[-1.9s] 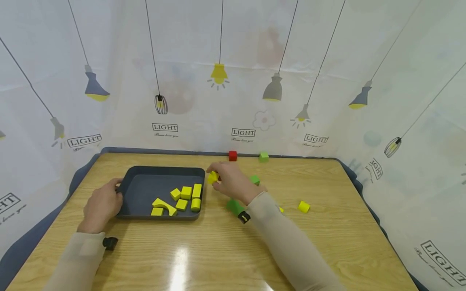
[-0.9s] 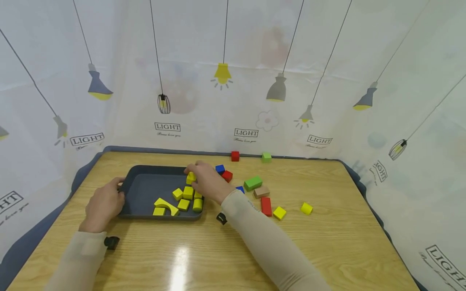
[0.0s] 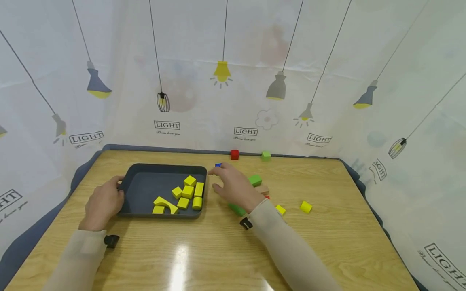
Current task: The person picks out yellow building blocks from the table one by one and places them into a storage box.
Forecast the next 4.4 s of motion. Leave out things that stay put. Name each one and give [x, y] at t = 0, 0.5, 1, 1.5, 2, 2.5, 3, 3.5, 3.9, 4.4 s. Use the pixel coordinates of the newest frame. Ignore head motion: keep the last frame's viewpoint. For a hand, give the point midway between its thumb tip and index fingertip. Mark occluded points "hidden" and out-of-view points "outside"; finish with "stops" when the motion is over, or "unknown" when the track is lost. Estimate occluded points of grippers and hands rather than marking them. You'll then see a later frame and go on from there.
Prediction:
yellow cylinder block: [306, 207] [306, 207] [305, 206] [305, 204] [305, 203] [303, 204] [301, 203] [298, 200] [285, 195] [260, 189]
right hand: [212, 180] [248, 183] [274, 184] [292, 193] [296, 202] [297, 202] [295, 201] [292, 197] [280, 192] [257, 188]

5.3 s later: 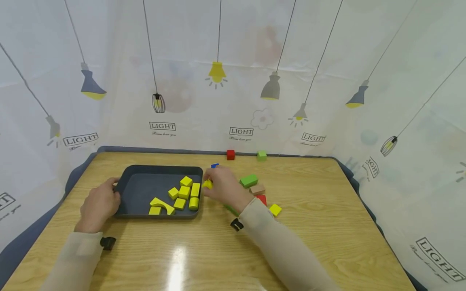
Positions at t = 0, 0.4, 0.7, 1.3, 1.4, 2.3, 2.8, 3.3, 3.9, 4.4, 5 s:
yellow cylinder block: [208, 184] [184, 185] [169, 190] [157, 189] [157, 189] [157, 194] stops
right hand: [205, 183] [185, 185] [169, 189] [160, 186] [159, 184] [176, 182] [200, 181] [223, 182] [250, 187] [263, 195] [269, 201]

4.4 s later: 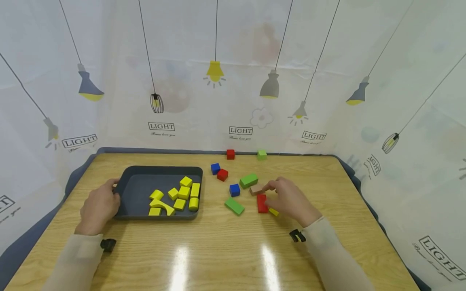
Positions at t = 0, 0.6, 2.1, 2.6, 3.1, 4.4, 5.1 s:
flat yellow square block: [274, 212] [274, 212] [275, 208] [276, 207] [274, 205] [248, 195] [226, 190]
right hand: [264, 194] [269, 200] [270, 207] [270, 206] [269, 204] [244, 194] [223, 190]

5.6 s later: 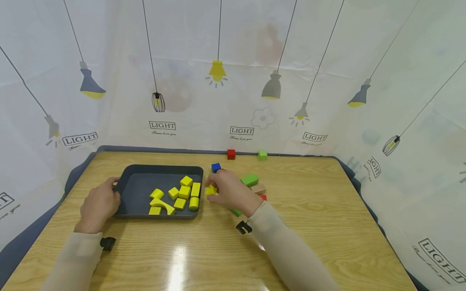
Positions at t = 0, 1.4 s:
flat yellow square block: [210, 191] [169, 184]
right hand: [208, 191] [170, 184]

